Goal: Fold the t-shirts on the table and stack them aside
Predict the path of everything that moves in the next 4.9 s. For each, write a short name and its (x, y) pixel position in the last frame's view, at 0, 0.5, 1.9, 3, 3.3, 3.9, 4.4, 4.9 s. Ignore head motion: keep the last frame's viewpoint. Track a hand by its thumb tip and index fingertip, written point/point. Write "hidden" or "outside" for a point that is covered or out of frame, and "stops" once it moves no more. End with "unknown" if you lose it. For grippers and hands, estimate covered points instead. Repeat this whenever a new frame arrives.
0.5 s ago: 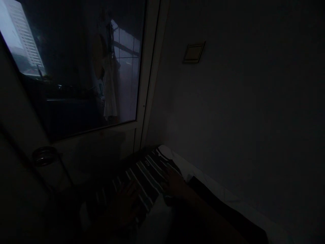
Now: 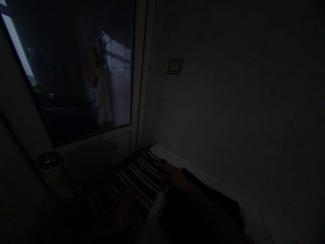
dark striped t-shirt: (127, 191) (141, 196) stops
black t-shirt: (201, 207) (201, 207) outside outside outside outside outside outside
left hand: (137, 213)/(141, 194) (179, 199)/(181, 189) outside unknown
right hand: (165, 177)/(164, 167) (225, 217)/(228, 206) outside outside (241, 227)/(239, 215) (250, 237)/(243, 228) outside outside/(183, 219)

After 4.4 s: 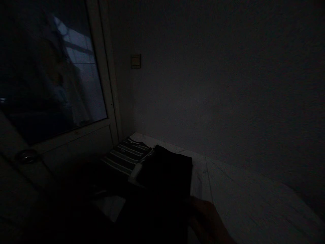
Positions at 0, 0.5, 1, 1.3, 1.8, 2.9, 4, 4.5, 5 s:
black t-shirt: (147, 220) (73, 170) (118, 156) (121, 153) (121, 160) stops
black t-shirt: (167, 173) (167, 173) (167, 173) (167, 173) (167, 173) (167, 173) (185, 172) (186, 183) (177, 201)
right hand: (187, 215)/(180, 204) (141, 176)/(140, 164) (146, 143)/(147, 145) (142, 145)/(144, 139) (141, 151)/(141, 145) unknown

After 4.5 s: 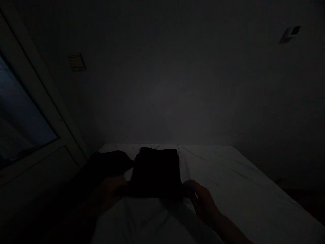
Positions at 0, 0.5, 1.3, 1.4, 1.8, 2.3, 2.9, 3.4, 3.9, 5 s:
black t-shirt: (155, 186) (154, 208) (156, 200) (156, 200) (157, 196) (156, 189) (155, 196) (109, 207) hidden (70, 190)
left hand: (124, 194)/(128, 191) (147, 190)/(148, 176) (117, 165)/(120, 162) (115, 164)/(117, 160) (147, 170)/(147, 164) (137, 159)/(139, 156) (128, 161)/(132, 157) unknown
right hand: (185, 192)/(178, 191) (165, 190)/(163, 177) unknown

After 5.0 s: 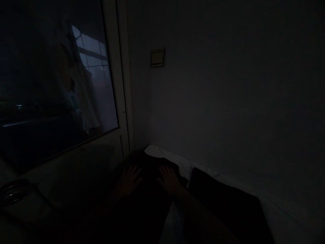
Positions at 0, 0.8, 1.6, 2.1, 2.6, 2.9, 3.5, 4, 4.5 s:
black t-shirt: (135, 203) outside stops
black t-shirt with white neck label: (226, 210) (226, 210) (220, 218) (244, 231) outside outside outside outside outside
left hand: (140, 178)/(141, 169) (208, 179)/(208, 168) (193, 170)/(192, 168) (205, 165)/(204, 163) outside outside/(215, 217) (203, 203)/(204, 201) (196, 193)/(196, 182) (200, 193)/(200, 185)
right hand: (157, 178)/(158, 168) (254, 203)/(255, 193) (255, 203)/(254, 200) (285, 208)/(272, 203) unknown

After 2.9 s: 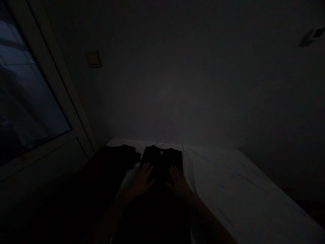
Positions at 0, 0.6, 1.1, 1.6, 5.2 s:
black t-shirt with white neck label: (156, 200) (157, 192) (158, 189) (159, 186) (99, 192)
left hand: (154, 181)/(153, 168) (148, 164)/(150, 163) (142, 160)/(143, 153) (148, 160)/(149, 156) (70, 203)/(69, 196)
right hand: (166, 179)/(167, 168) (173, 166)/(170, 164) (188, 166)/(192, 157) (179, 167)/(178, 160) (112, 173)/(112, 163)

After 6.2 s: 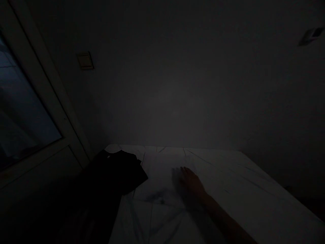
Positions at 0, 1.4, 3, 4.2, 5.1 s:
white printed t-shirt: (165, 190) (179, 186) (186, 208) (186, 198) (179, 196)
left hand: (95, 218)/(92, 209) (158, 158)/(155, 155) (174, 214)/(175, 199) (127, 167)/(125, 162) (157, 161)/(157, 161)
right hand: (181, 178)/(180, 168) (200, 160)/(202, 158) (214, 208)/(206, 193) (261, 190)/(269, 186) (200, 164)/(200, 167)

